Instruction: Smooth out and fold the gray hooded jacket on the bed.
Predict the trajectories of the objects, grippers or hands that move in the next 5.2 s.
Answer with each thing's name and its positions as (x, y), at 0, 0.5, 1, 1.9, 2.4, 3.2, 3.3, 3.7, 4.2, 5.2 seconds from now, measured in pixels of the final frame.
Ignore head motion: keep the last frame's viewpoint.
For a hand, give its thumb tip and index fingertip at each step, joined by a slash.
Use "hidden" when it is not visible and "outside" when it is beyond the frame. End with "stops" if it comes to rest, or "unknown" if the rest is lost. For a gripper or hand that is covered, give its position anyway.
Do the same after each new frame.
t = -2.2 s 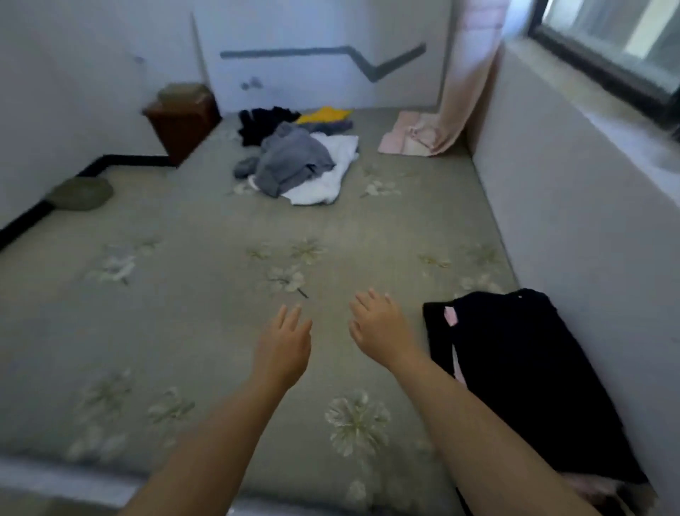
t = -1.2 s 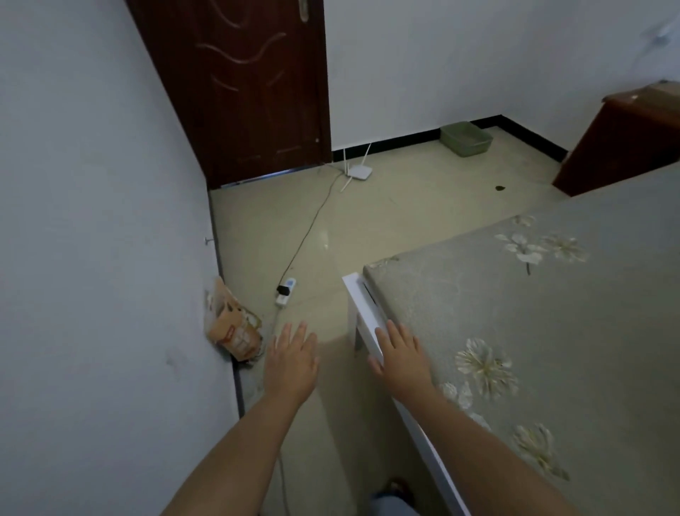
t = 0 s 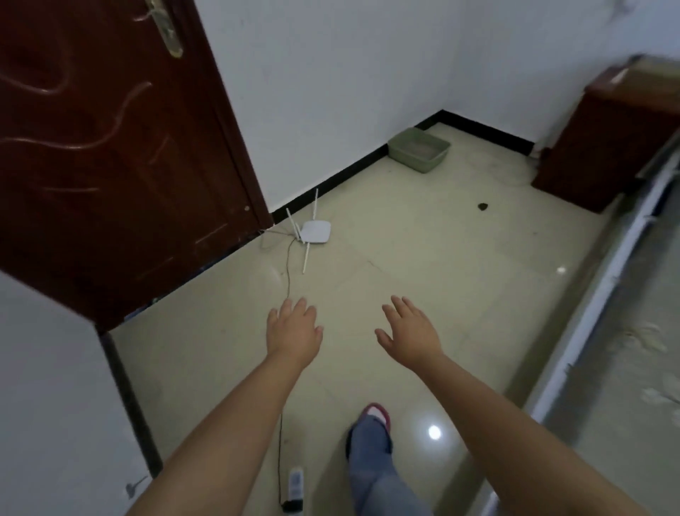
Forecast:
left hand: (320, 320)/(313, 300) (455, 185)/(456, 170) (609, 122)/(614, 112) outside outside outside outside outside outside outside
right hand: (375, 325)/(383, 299) (507, 201)/(522, 191) (663, 150)/outside outside outside outside outside outside outside outside

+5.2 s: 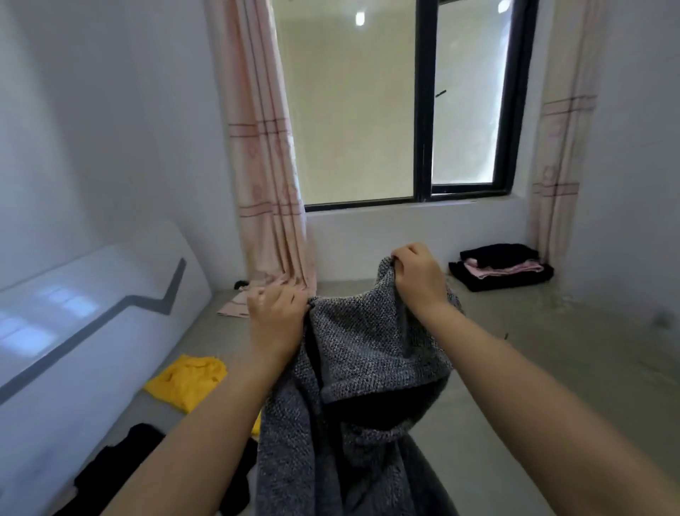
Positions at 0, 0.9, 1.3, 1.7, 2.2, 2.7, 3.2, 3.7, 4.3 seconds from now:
gray hooded jacket: (356, 399) (331, 499) (335, 515) (343, 515) (340, 455) (434, 354) (601, 468) outside (503, 474)
left hand: (298, 315)/(295, 316) (276, 467)/(264, 458) (282, 467)/(273, 454) (285, 445)/(281, 446) (289, 390)/(287, 395) (326, 270)/(316, 274) (395, 307)/(394, 309) (430, 324)/(423, 325) (422, 408)/(419, 405)
right hand: (401, 256)/(396, 257) (344, 449)/(358, 440) (392, 458)/(396, 462) (395, 460)/(401, 465) (411, 379)/(411, 381) (564, 254)/(561, 253) outside outside (544, 409)/(541, 405)

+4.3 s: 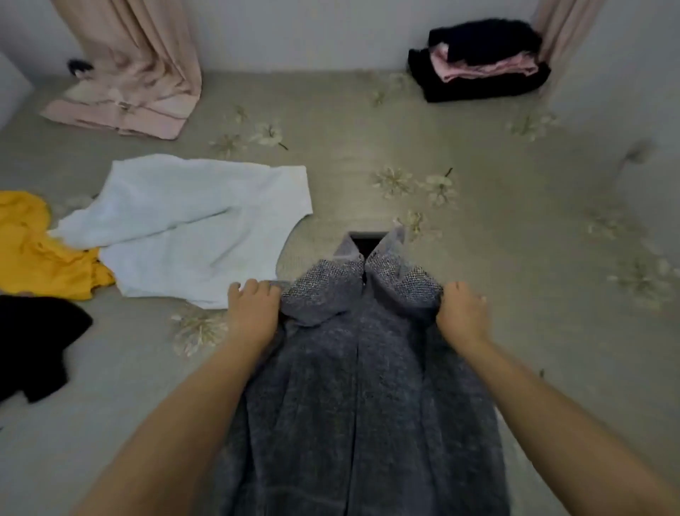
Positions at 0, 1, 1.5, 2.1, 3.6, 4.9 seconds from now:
gray hooded jacket: (359, 388) (363, 271) (359, 312) (364, 325) (399, 375) (386, 348)
left hand: (270, 302)/(271, 294) (336, 193)/(341, 180) (341, 269)/(332, 248) (384, 327)/(373, 303) (333, 449)/(322, 446) (168, 308)/(176, 289)
right hand: (446, 305)/(444, 297) (408, 191)/(408, 190) (400, 282)/(415, 261) (509, 325)/(511, 327) (541, 515)/(528, 478) (371, 379)/(376, 371)

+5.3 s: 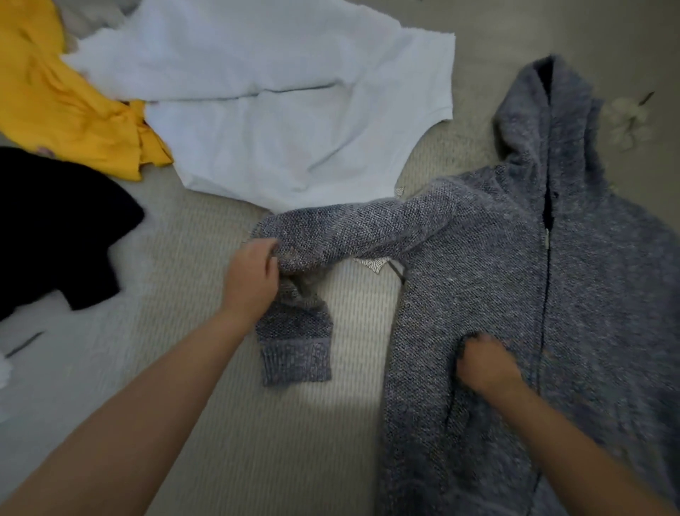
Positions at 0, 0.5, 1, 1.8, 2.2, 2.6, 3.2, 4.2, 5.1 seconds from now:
gray hooded jacket: (531, 319) (516, 336) (610, 361) (574, 354) (585, 321) (550, 292) (536, 292) (512, 324) (544, 316)
left hand: (272, 257)/(270, 239) (282, 240)/(271, 240) (522, 223)/(509, 238) (472, 225)/(466, 216) (514, 194)/(502, 190) (457, 187)/(433, 163) (477, 188)/(474, 159) (563, 336)/(565, 297) (473, 272)/(470, 228)
right hand: (463, 354)/(467, 349) (455, 358)/(466, 350) (543, 399)/(532, 400) (567, 333)/(567, 339) outside (653, 251)/(662, 264) (623, 250)/(634, 234) outside (604, 326)/(602, 287)

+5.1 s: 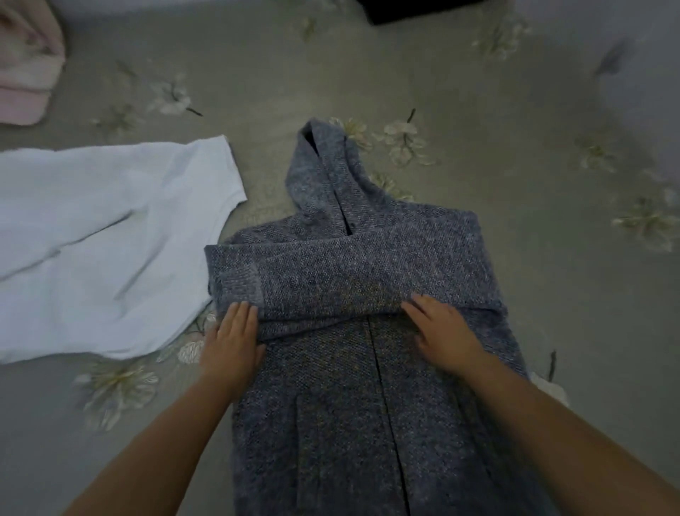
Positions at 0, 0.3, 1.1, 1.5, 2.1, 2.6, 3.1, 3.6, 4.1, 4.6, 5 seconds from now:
gray hooded jacket: (370, 340) (368, 322) (350, 284) (342, 270) (374, 360) (374, 388) (379, 410) (400, 472) (429, 463) (422, 469) (425, 475)
left hand: (267, 336)/(252, 297) (282, 289)/(267, 262) (290, 254)/(273, 238) (289, 254)/(271, 238) (361, 339)/(359, 308) (376, 394)/(365, 350) outside/(384, 498) outside outside outside outside
right hand: (413, 330)/(400, 295) (418, 309)/(407, 282) (329, 158)/(349, 145) (373, 202)/(357, 189) (405, 349)/(394, 326) (510, 447)/(519, 410) outside outside outside/(550, 502) outside outside

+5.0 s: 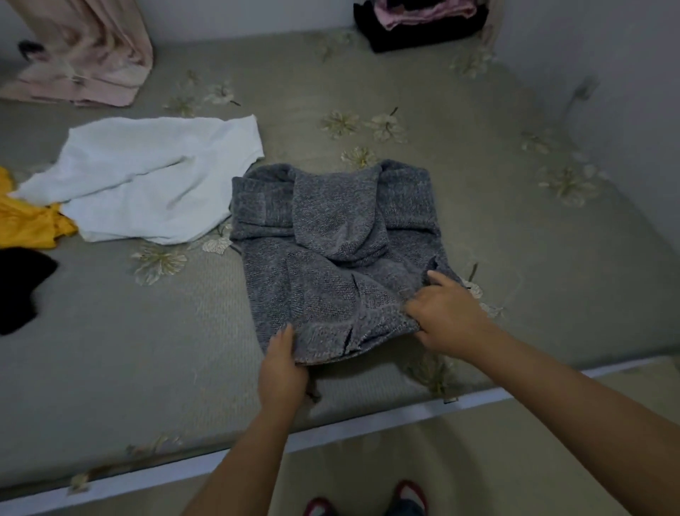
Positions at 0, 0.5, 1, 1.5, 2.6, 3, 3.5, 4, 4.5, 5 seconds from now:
gray hooded jacket: (340, 255) (339, 260) (240, 444) (257, 379) (320, 295) (319, 293) (312, 295) (305, 309) (317, 232) hidden
left hand: (294, 352)/(287, 323) (241, 331)/(243, 294) outside/(107, 495) (130, 385)/(151, 354) (237, 242)/(237, 238) (303, 240)/(297, 220) (295, 267)/(295, 240) (282, 279)/(282, 274) (299, 202)/(316, 175) unknown
right hand: (411, 322)/(406, 309) (448, 329)/(414, 286) (449, 506)/(435, 424) (424, 369)/(403, 333) (390, 250)/(394, 240) (337, 248)/(342, 230) (335, 271)/(342, 242) (338, 284)/(344, 271) (382, 225)/(386, 189) unknown

